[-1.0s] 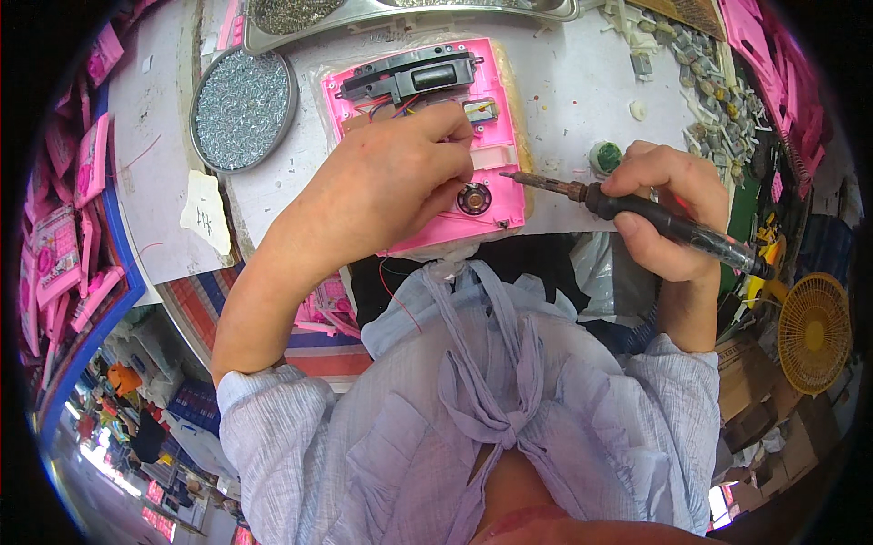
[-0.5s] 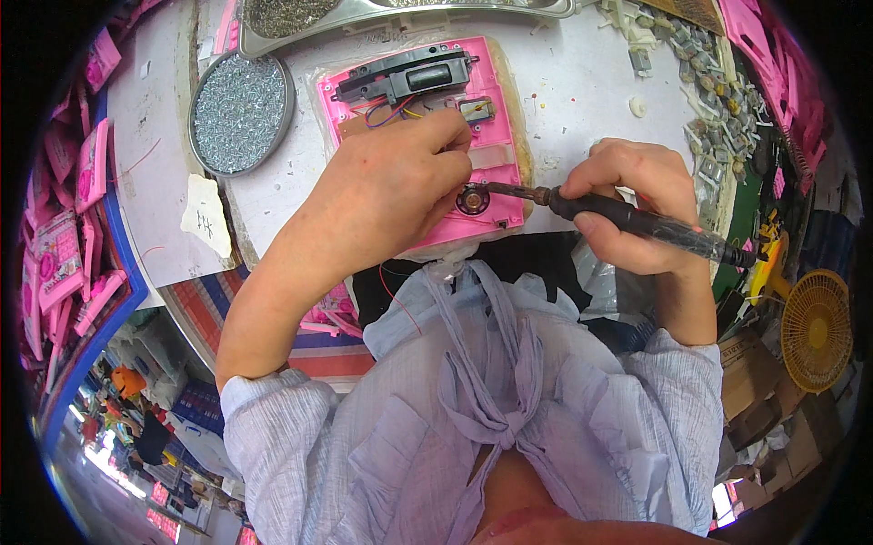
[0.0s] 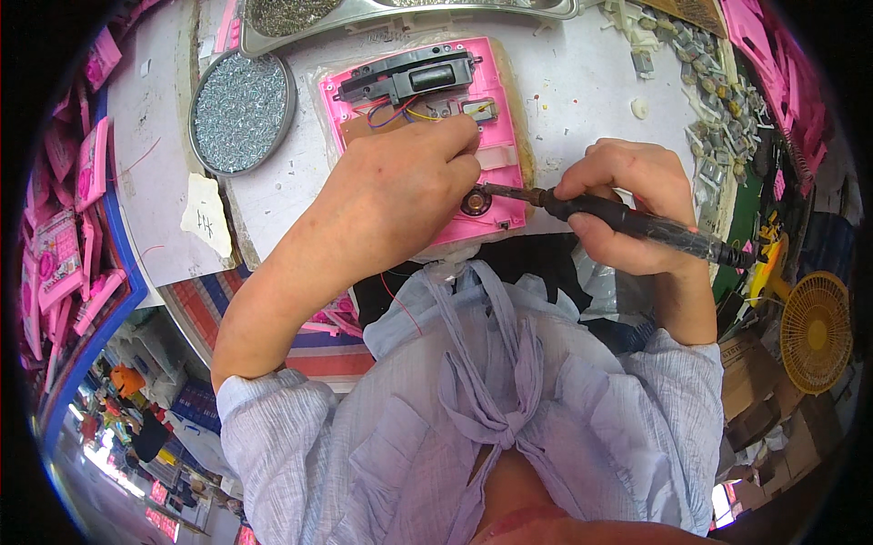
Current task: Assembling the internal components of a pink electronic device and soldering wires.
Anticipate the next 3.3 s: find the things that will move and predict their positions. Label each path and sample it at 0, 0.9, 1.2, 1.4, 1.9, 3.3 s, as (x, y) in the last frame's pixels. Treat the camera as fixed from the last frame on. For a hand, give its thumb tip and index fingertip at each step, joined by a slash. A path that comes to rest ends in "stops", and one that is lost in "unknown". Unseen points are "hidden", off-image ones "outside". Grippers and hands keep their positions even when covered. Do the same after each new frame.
black soldering iron: (617, 217) (622, 229) (635, 228) (614, 227) (607, 220) (796, 208)
left hand: (453, 189)/(459, 174) (448, 187)/(454, 171) (450, 191)/(455, 175) (452, 190)/(458, 176) (452, 189)/(458, 175) (429, 189)/(444, 169)
right hand: (575, 221)/(567, 190) (587, 228)/(585, 197) (607, 229)/(607, 197) (581, 226)/(579, 197) (574, 225)/(569, 191) (803, 195)/(797, 185)

